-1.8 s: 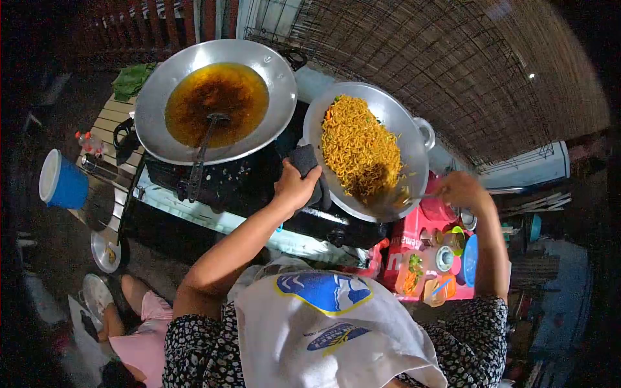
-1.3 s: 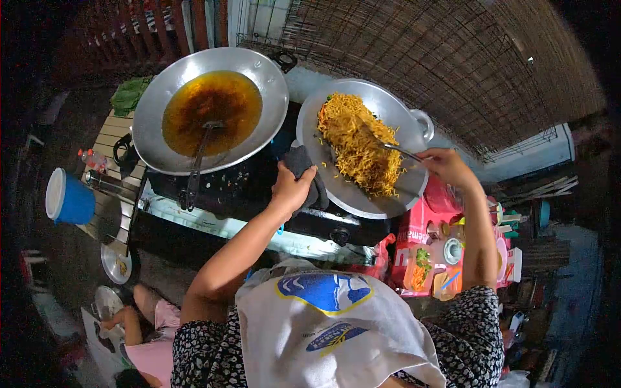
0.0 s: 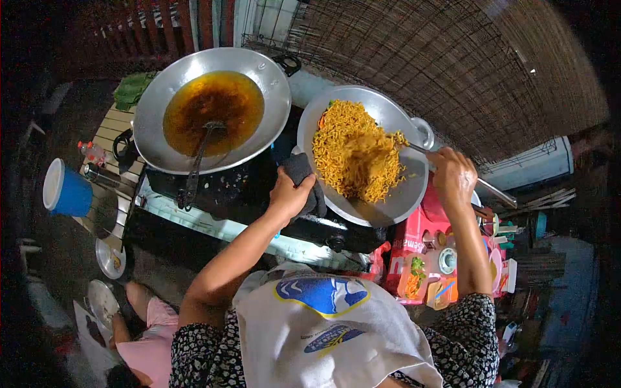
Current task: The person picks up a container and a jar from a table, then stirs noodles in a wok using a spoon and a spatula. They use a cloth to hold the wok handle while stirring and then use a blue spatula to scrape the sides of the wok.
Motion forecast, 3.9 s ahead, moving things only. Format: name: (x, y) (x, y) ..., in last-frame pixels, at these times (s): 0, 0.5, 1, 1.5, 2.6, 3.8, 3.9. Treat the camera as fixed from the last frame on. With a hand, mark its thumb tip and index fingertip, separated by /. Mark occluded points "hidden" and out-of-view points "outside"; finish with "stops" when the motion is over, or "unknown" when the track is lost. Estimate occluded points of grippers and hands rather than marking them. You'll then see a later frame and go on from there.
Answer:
long metal spatula: (427, 153) (443, 156) (422, 168) (436, 137) (430, 125) (427, 121) (436, 123)
right hand: (440, 165)/(431, 155) (451, 158)/(449, 156) (417, 165)/(416, 160) (446, 141)/(446, 137) (438, 128)/(439, 125) (439, 125)/(436, 120) (446, 127)/(443, 123)

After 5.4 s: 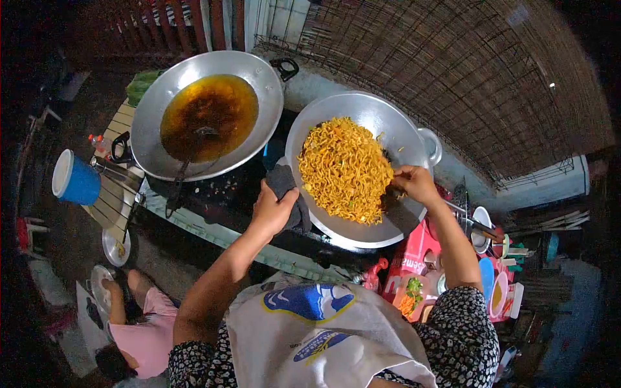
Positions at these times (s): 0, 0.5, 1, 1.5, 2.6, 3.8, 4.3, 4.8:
long metal spatula: (437, 199) (428, 163) (422, 213) (422, 177) (399, 209) (343, 219) (320, 220) (329, 208)
dark grey cloth: (286, 190) (287, 191) (288, 191) (289, 191) (292, 192) (317, 263) (290, 264) (289, 271)
blue silicone spatula: (266, 153) (266, 153) (266, 153) (266, 153) (266, 153) (266, 153) (266, 153) (299, 222)
left hand: (295, 190)/(273, 176) (294, 191)/(273, 181) (295, 191)/(274, 180) (297, 192)/(274, 178) (300, 194)/(280, 180) (337, 269)/(336, 266) (304, 252)/(306, 245) (293, 251)/(308, 247)
right hand: (395, 181)/(394, 177) (438, 169)/(436, 163) (388, 197)/(390, 191) (426, 185)/(427, 181) (382, 195)/(386, 192) (345, 224)/(353, 221) (257, 261)/(263, 236) (318, 278)/(322, 255)

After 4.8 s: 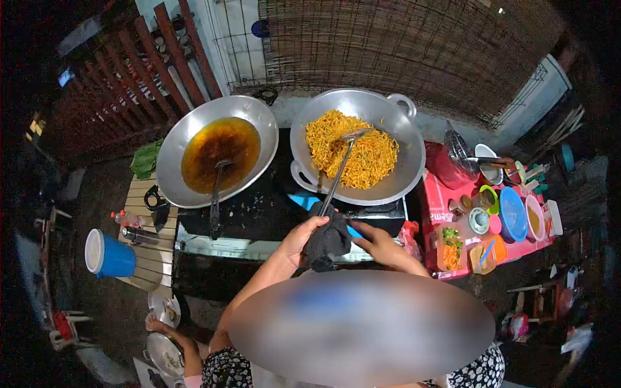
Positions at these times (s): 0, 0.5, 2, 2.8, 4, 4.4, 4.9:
long metal spatula: (339, 175) (335, 185) (329, 185) (322, 181) (321, 176) stops
dark grey cloth: (328, 239) (319, 241) (309, 239) (295, 225) (279, 206) (282, 205) (281, 201)
blue silicone spatula: (325, 211) (427, 183) (377, 149) (377, 156) (386, 157) (381, 159) (378, 155)
left hand: (324, 219)/(335, 214) (329, 232)/(326, 228) (319, 240)/(314, 228) (305, 236)/(298, 217) (269, 209)/(278, 197) (270, 206)/(278, 196) (270, 200)/(278, 190)
right hand: (355, 242)/(352, 223) (445, 230)/(447, 209) (408, 180)/(402, 163) (413, 185)/(410, 171) (428, 174)/(422, 163) (422, 177)/(416, 166) (418, 181)/(413, 168)

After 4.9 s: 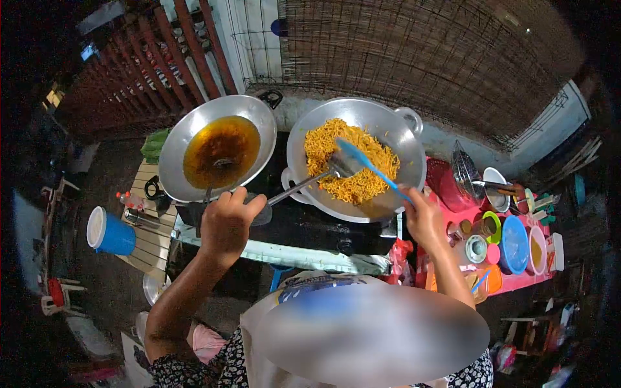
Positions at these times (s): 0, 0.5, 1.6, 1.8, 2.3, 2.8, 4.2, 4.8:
long metal spatula: (301, 186) (299, 183) (300, 184) (306, 186) (304, 188) (295, 180) (319, 194) (439, 164)
dark grey cloth: (259, 210) (259, 210) (257, 213) (262, 216) (262, 216) (259, 241) (283, 251) (283, 223)
blue silicone spatula: (375, 171) (388, 167) (401, 159) (379, 170) (396, 176) (402, 176) (274, 172) (274, 172)
left hand: (249, 209)/(257, 200) (247, 207)/(257, 196) (241, 216)/(255, 203) (249, 220)/(262, 203) (247, 219)/(261, 203) (266, 248)/(256, 222) (293, 259)/(291, 240) (259, 204)/(282, 203)
right hand: (409, 204)/(404, 190) (411, 203)/(407, 189) (417, 194)/(416, 185) (404, 205)/(401, 200) (421, 215)/(420, 203) (419, 215)/(416, 210) (308, 198)/(300, 186) (447, 168)/(445, 163)

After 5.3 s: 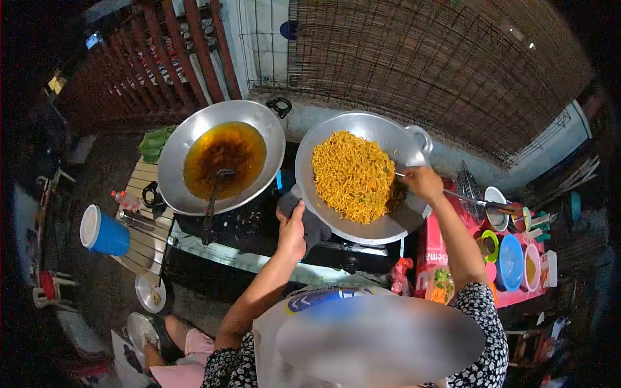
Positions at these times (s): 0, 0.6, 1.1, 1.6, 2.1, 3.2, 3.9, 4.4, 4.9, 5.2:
long metal spatula: (419, 182) (426, 149) (412, 151) (406, 161) (427, 145) (435, 147) (415, 171) (434, 156) (413, 199) (412, 171)
dark grey cloth: (305, 219) (300, 214) (295, 206) (298, 210) (298, 212) (297, 210) (299, 206) stops
left hand: (301, 201)/(294, 198) (302, 204)/(291, 198) (299, 198)/(291, 193) (302, 201)/(288, 195) (301, 204)/(289, 196) (303, 205)/(291, 199) (304, 204)/(286, 196) (304, 204)/(287, 198) (306, 203)/(280, 197) (306, 203)/(278, 197)
right hand: (405, 178)/(403, 173) (434, 152)/(432, 150) (417, 154)/(415, 149) (388, 163)/(386, 159) (435, 145)/(431, 141) (439, 149)/(439, 144) (416, 176)/(414, 172) (440, 158)/(441, 156) (392, 196)/(392, 192) (420, 177)/(418, 171)

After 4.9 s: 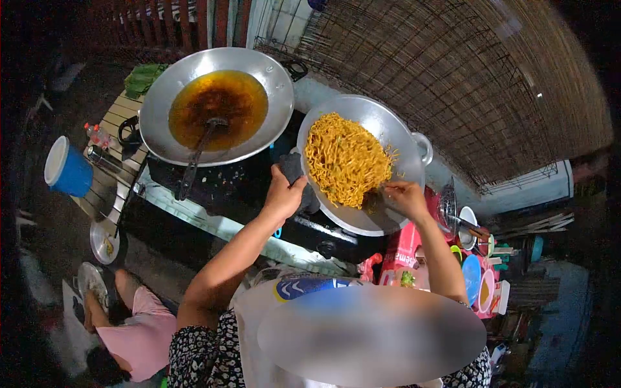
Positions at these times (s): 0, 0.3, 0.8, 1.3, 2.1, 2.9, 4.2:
long metal spatula: (406, 199) (419, 173) (434, 168) (376, 189) (371, 196) (373, 184) (422, 211)
left hand: (306, 176)/(275, 163) (306, 176)/(274, 163) (303, 177)/(285, 164) (304, 179)/(285, 168) (300, 183)/(298, 177) (300, 180)/(297, 170) (301, 176)/(289, 164)
right hand: (387, 191)/(387, 187) (426, 181)/(424, 174) (441, 174)/(440, 171) (375, 191)/(375, 188) (376, 200)/(376, 196) (368, 182)/(368, 176) (430, 207)/(429, 203)

